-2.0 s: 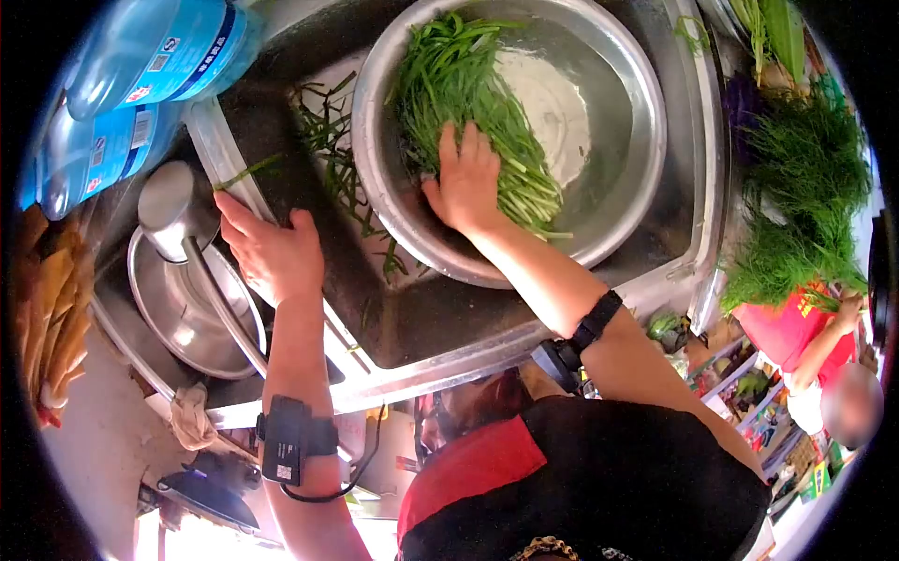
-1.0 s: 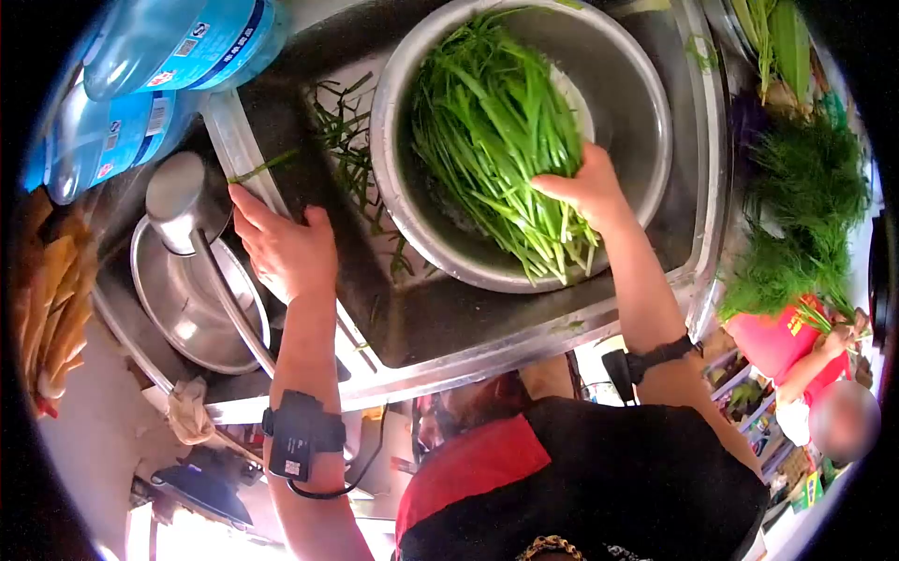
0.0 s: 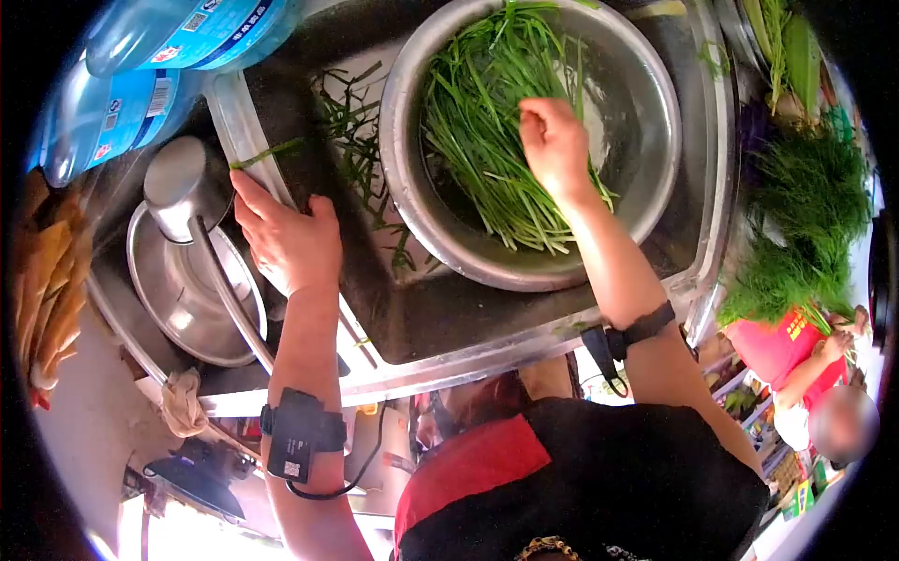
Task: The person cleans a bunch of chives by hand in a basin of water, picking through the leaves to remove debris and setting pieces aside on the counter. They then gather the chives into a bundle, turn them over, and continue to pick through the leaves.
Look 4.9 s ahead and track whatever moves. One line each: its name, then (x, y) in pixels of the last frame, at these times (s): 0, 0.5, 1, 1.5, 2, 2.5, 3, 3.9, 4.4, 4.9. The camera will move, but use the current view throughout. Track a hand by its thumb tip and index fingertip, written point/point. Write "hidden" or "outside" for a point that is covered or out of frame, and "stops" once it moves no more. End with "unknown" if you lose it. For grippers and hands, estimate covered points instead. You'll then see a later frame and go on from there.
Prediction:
short chive strand: hidden hidden hidden hidden hidden hidden hidden (497, 65) (575, 97) (592, 110)
right hand: (528, 117)/(524, 105) (540, 96)/(543, 83) (543, 95)/(548, 79) (530, 90)/(531, 84) (490, 117)/(489, 107) (471, 107)/(475, 106) (486, 127)/(483, 125) (489, 80)/(493, 76) (569, 88)/(561, 90) (591, 116)/(579, 116)

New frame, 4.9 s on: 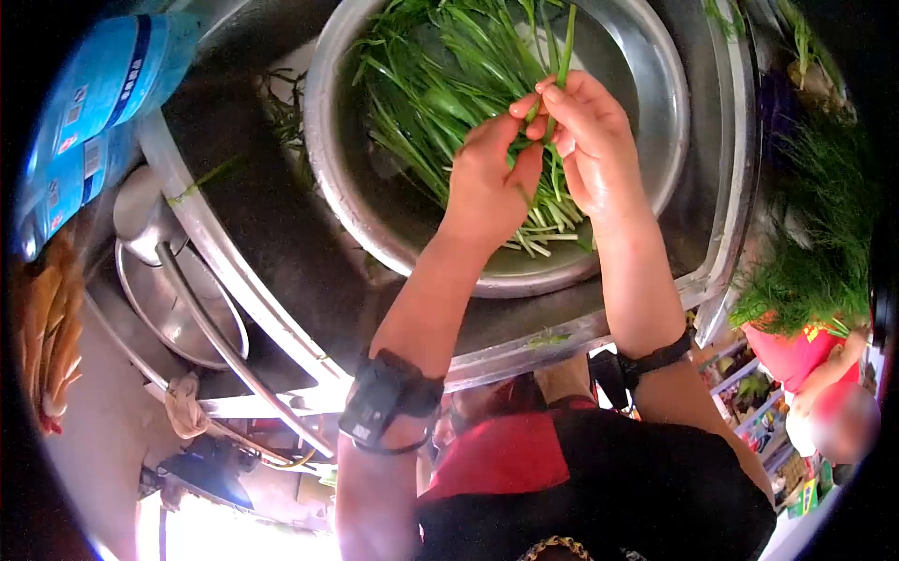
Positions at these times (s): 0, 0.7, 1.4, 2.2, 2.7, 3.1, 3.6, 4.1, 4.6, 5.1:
short chive strand: (560, 81) (526, 110) hidden hidden hidden hidden hidden hidden hidden hidden
small chive leaf scrap: hidden hidden hidden hidden (429, 81) (415, 100) (413, 107) (322, 201) hidden hidden
left hand: (529, 147)/(523, 115) (492, 107)/(494, 107) (266, 241)/(241, 180) (290, 240)/(260, 211) (291, 240)/(260, 217) stops
right hand: (553, 91)/(539, 91) (529, 91)/(513, 84) (497, 122)/(498, 102) (409, 88)/(415, 86) (411, 114)/(415, 109) (409, 105)/(418, 101) (408, 106)/(418, 106) (340, 238)/(340, 224) (419, 56)/(423, 52) (404, 108)/(402, 101)

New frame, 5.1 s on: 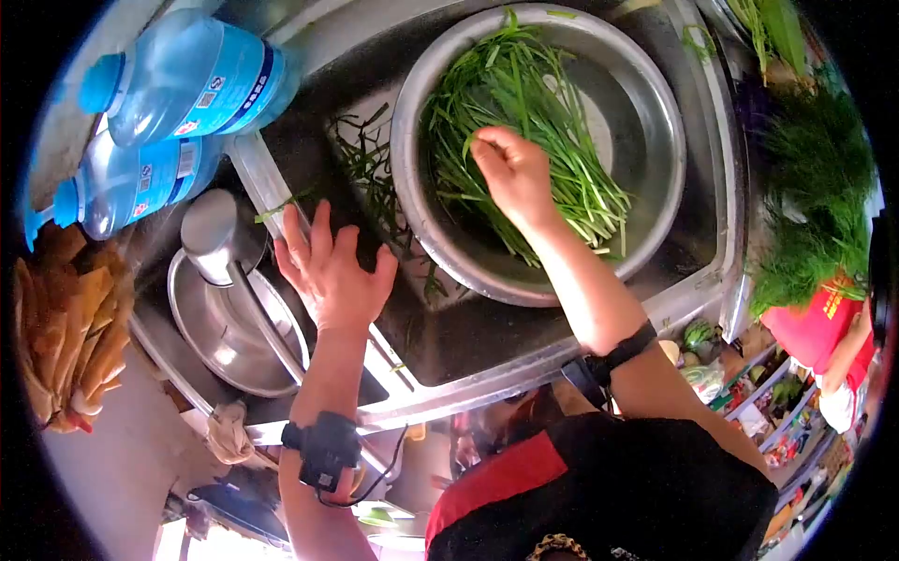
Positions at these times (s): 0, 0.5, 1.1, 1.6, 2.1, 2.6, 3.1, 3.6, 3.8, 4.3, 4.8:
bunch of green chives: (520, 137) (520, 137) (541, 147) (555, 145) (596, 139) (609, 122) (600, 129) (602, 126) (601, 127) (588, 170) (609, 175)
left hand: (378, 250)/(353, 235) (378, 252)/(355, 237) (379, 251)/(355, 237) (377, 251)/(353, 230) (563, 194)/(571, 158) (629, 143)/(620, 133) (588, 111)/(574, 114) (581, 122)/(557, 111) (590, 134)/(565, 116) (538, 104)/(540, 98) (309, 241)/(299, 212)
right hand: (473, 148)/(471, 143) (445, 186)/(444, 164) (572, 175)/(571, 140) (592, 149)/(587, 129) (617, 179)/(612, 146) (617, 173)/(612, 142) (610, 175)/(603, 147) (612, 175)/(606, 147) (611, 174)/(604, 146) (580, 177)/(580, 141) (617, 193)/(608, 154)

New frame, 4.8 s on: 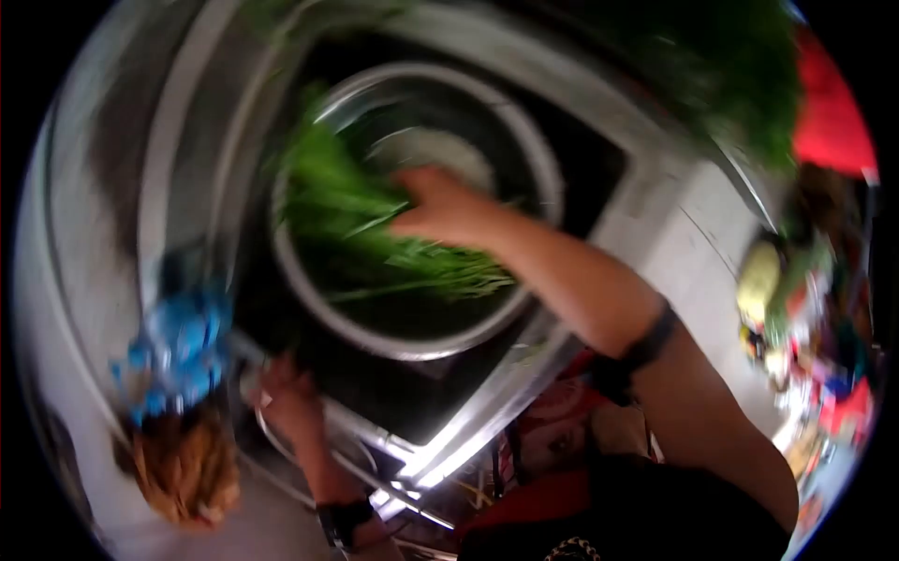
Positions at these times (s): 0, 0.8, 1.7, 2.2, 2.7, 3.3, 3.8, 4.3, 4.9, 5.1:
bunch of green chives: (377, 224) (413, 189) (418, 181) stops
left hand: (288, 373)/(276, 359) (330, 346)/(323, 341) (332, 206)/(320, 203) (367, 220)/(349, 214) (378, 212)/(370, 214) (350, 223)/(353, 230) (332, 230)/(334, 234) (318, 225)/(318, 230) (281, 218)/(282, 218) (281, 218)/(282, 220)
right hand: (396, 231)/(385, 198) (388, 224)/(387, 199) (375, 202)/(369, 193) (385, 193)/(383, 189) (384, 186)/(383, 189) (381, 185)/(380, 193) (377, 195)/(378, 192) (370, 206)/(370, 201) stops

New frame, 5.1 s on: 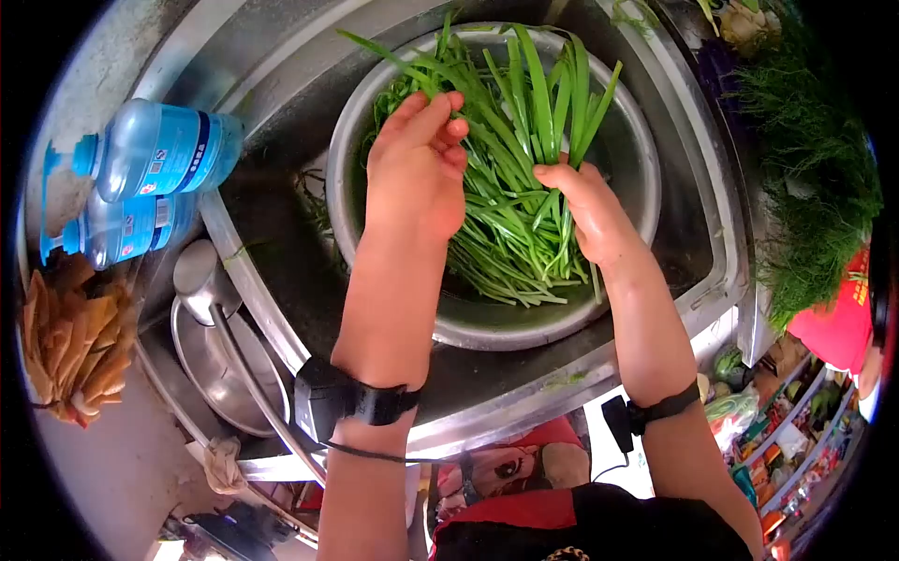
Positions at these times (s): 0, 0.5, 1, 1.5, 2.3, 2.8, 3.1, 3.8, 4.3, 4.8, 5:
bunch of green chives: (508, 157) (505, 158) (511, 158) (518, 157) (516, 157) (467, 169) stops
small chive leaf scrap: (455, 98) (289, 124) hidden hidden hidden hidden hidden hidden hidden hidden hidden
left hand: (438, 96)/(430, 99) (313, 138)/(312, 133) (412, 90)/(399, 79) (448, 82)/(433, 81) (414, 82)/(410, 83) (327, 229)/(323, 223) (575, 542)/(619, 508) outside/(562, 529) (286, 292)/(245, 248) (274, 283)/(223, 255) (275, 285)/(223, 256)
right hand: (542, 165)/(525, 163) (554, 153)/(541, 147) (564, 145)/(548, 141) (565, 143)/(551, 136) (563, 142)/(548, 138) (539, 156)/(555, 126) (445, 157)/(442, 139) (414, 133)/(421, 139) (416, 123)/(417, 123) (380, 200)/(401, 132) (428, 179)/(432, 152)

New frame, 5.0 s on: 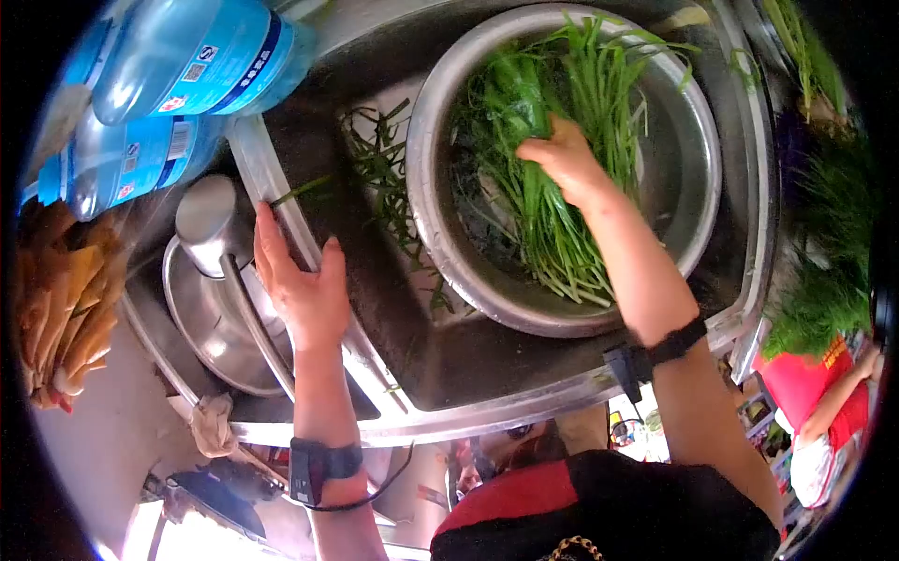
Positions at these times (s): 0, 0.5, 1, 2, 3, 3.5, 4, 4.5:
bunch of green chives: (555, 157) (594, 157) (589, 161) (559, 167) (547, 175) (544, 171) (563, 188) (563, 188)
long single chive stalk: hidden hidden hidden hidden (510, 190) (515, 205) (537, 203) (556, 232)
left hand: (326, 245)/(262, 204) (325, 245)/(252, 213) (324, 243)/(262, 227) (336, 249)/(271, 243) (556, 217)/(538, 195) (532, 216)/(505, 201) (544, 270)/(514, 231) (590, 303)/(598, 292)
right hand: (520, 153)/(525, 124) (627, 165)/(608, 127) (645, 140)/(628, 120) (633, 143)/(640, 127) (603, 193)/(606, 164) (577, 200)/(577, 191) (659, 228)/(649, 226) (584, 244)/(576, 242)

